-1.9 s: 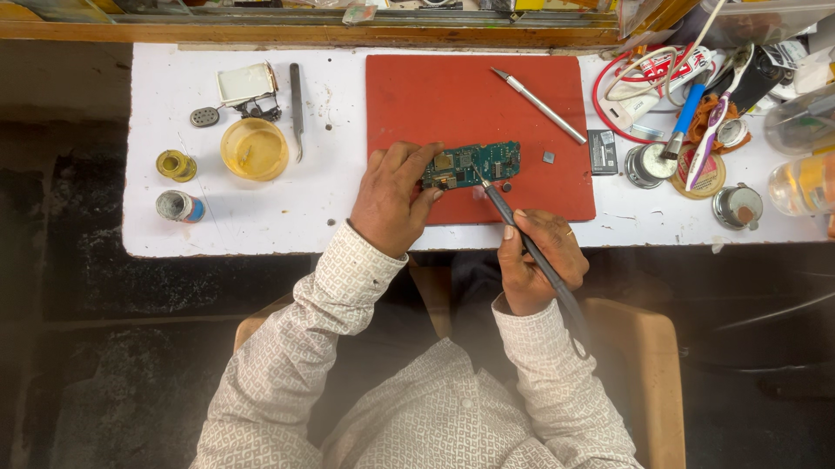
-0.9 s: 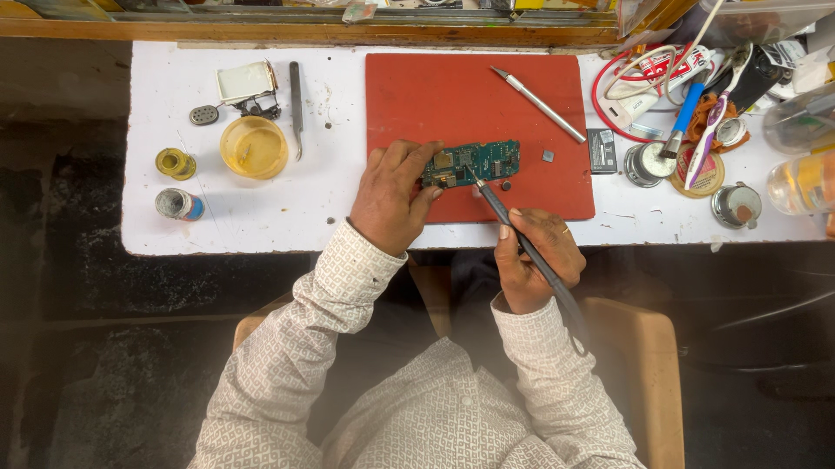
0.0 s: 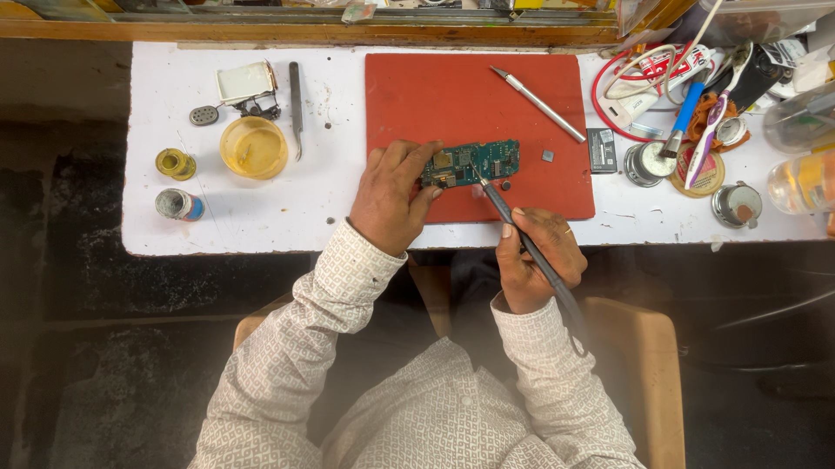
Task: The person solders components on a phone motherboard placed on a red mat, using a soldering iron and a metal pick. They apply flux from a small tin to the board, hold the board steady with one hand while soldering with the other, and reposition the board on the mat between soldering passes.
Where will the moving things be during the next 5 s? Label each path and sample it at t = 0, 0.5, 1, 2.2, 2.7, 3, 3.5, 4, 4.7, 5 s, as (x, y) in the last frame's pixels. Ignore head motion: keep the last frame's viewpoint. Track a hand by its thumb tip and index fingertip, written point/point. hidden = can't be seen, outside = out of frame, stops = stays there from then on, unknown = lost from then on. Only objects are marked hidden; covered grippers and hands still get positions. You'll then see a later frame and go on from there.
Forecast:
left hand: (435, 193)/(437, 144) (435, 193)/(437, 143) (436, 194)/(436, 144) (436, 195)/(436, 145) (435, 195)/(438, 144) (435, 195)/(438, 145) (436, 194)/(438, 143) (443, 177)/(447, 135) (446, 186)/(449, 148) (436, 188)/(442, 140)

